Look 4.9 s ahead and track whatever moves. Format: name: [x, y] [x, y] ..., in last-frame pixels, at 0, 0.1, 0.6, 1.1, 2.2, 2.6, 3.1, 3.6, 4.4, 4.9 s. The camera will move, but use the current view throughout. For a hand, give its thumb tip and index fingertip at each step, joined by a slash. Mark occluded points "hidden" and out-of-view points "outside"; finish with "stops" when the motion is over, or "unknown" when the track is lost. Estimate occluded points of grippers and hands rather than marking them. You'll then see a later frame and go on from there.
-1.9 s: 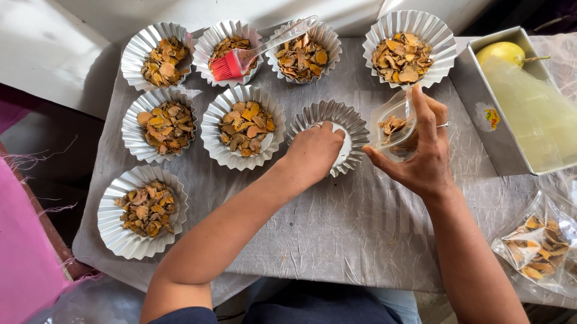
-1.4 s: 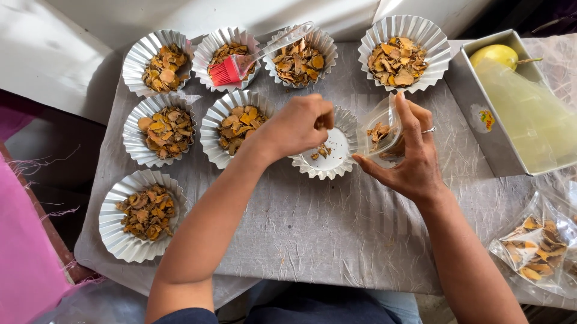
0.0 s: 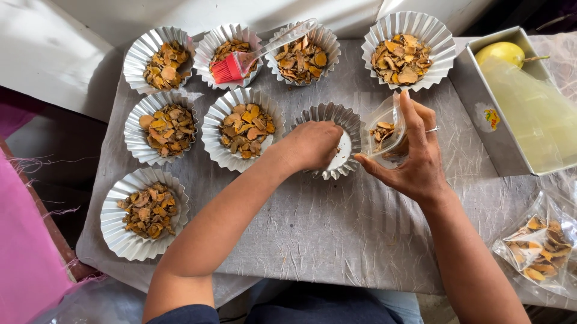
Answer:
clear zip bag of dried slices: [386, 133] [385, 133] [384, 133] [381, 139] [375, 138] [374, 141] [374, 141] [376, 146] [400, 177] [367, 180]
left hand: [324, 148]/[331, 152] [329, 151]/[327, 154] [333, 149]/[329, 148] [382, 134]/[372, 132] [355, 164]/[357, 160] [354, 165]/[356, 164] [354, 166]/[355, 170] [342, 156]/[341, 157] [383, 196]/[384, 183] [348, 163]/[334, 99]
right hand: [357, 158]/[403, 96] [357, 159]/[401, 97] [357, 160]/[402, 98] [353, 160]/[401, 101] [402, 156]/[401, 146] [396, 156]/[400, 153] [391, 158]/[392, 160] [411, 168]/[409, 171] [373, 199]/[428, 143] [399, 155]/[406, 160]

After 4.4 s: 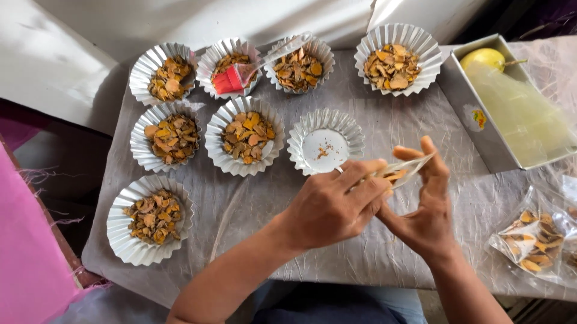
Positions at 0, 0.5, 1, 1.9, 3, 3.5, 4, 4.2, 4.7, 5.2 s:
clear zip bag of dried slices: [395, 175] [364, 177] [346, 180] [405, 206] hidden hidden hidden hidden hidden hidden
fluted metal tin: [325, 143] [325, 143] [325, 143] [325, 143] [325, 143] [325, 143] [325, 143] [325, 143] [336, 154] [398, 134]
fluted metal tin of dried slices: [244, 136] [244, 136] [244, 136] [244, 136] [244, 136] [244, 136] [244, 136] [244, 136] [242, 139] [311, 140]
left hand: [380, 192]/[380, 180] [346, 160]/[331, 104] [349, 143]/[351, 150] [307, 181]/[333, 165] unknown
right hand: [371, 197]/[418, 142] [392, 154]/[399, 159] [363, 140]/[355, 144] [431, 192]/[419, 185] [396, 263]/[387, 252] [400, 260]/[390, 251] [401, 260]/[392, 251] [398, 247]/[394, 229] [351, 184]/[352, 178] [421, 169]/[417, 160]

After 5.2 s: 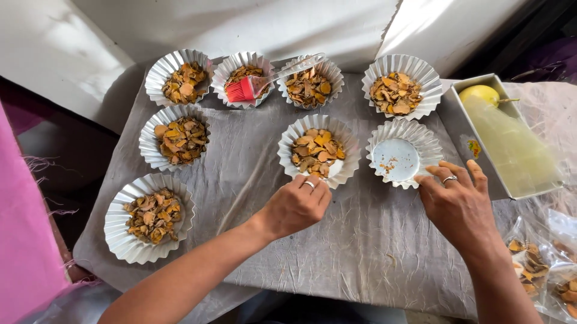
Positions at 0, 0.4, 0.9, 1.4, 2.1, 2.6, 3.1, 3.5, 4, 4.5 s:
red silicone brush with clear handle: [271, 79] [271, 79] [279, 75] [263, 42] [291, 143] [257, 139] [283, 131] [285, 133] [271, 136] [264, 139]
round dried turmeric slice: hidden hidden hidden hidden hidden hidden [335, 133] [350, 122] [390, 145] [390, 145]
left hand: [318, 189]/[318, 192] [321, 172]/[323, 154] [278, 79]/[287, 66] [277, 42]/[268, 41] [315, 143]/[313, 140] [289, 132]/[290, 125] [310, 126]/[309, 117] [307, 129]/[304, 121] [299, 132]/[298, 121] [295, 130]/[293, 120]
right hand: [422, 189]/[418, 179] [412, 198]/[417, 173] [406, 209]/[408, 187] [396, 209]/[400, 189] [322, 134]/[318, 129] [320, 132]/[318, 127] [340, 133]/[336, 129] [356, 128]/[356, 120] [370, 142]/[376, 126] [316, 142]/[321, 141]

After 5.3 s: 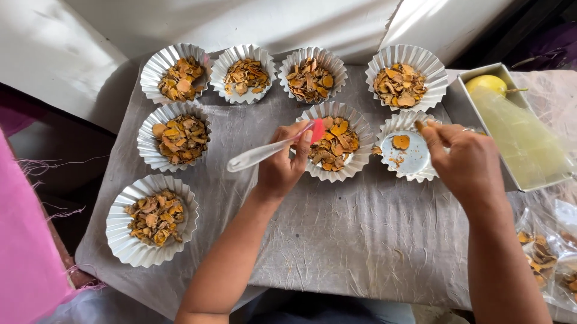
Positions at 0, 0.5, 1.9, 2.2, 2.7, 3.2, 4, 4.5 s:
red silicone brush with clear handle: [279, 147] [286, 147] [272, 144] [277, 147] [269, 143] [286, 147] [263, 139] [266, 141]
dried turmeric slice: [420, 126] hidden [406, 153] [406, 153] [406, 153] [406, 153] [406, 153] hidden
small dried turmeric piece: [378, 150] [375, 147] [414, 145] [414, 145] [414, 145] [414, 145] [414, 145] hidden
dried turmeric slice: hidden hidden hidden [366, 136] [335, 130] [347, 136] [393, 159] [393, 159]
left hand: [308, 138]/[308, 124] [314, 137]/[311, 125] [308, 135]/[306, 124] [311, 137]/[311, 127] [302, 130]/[299, 120] [314, 137]/[313, 128] [295, 127]/[291, 117] [301, 131]/[299, 123]
right hand: [424, 131]/[425, 123] [373, 147]/[379, 150] [343, 145]/[345, 147] [371, 141]/[369, 132] [336, 135]/[338, 129] [346, 130]/[338, 126] [330, 141]/[334, 141] [396, 144]/[401, 143]

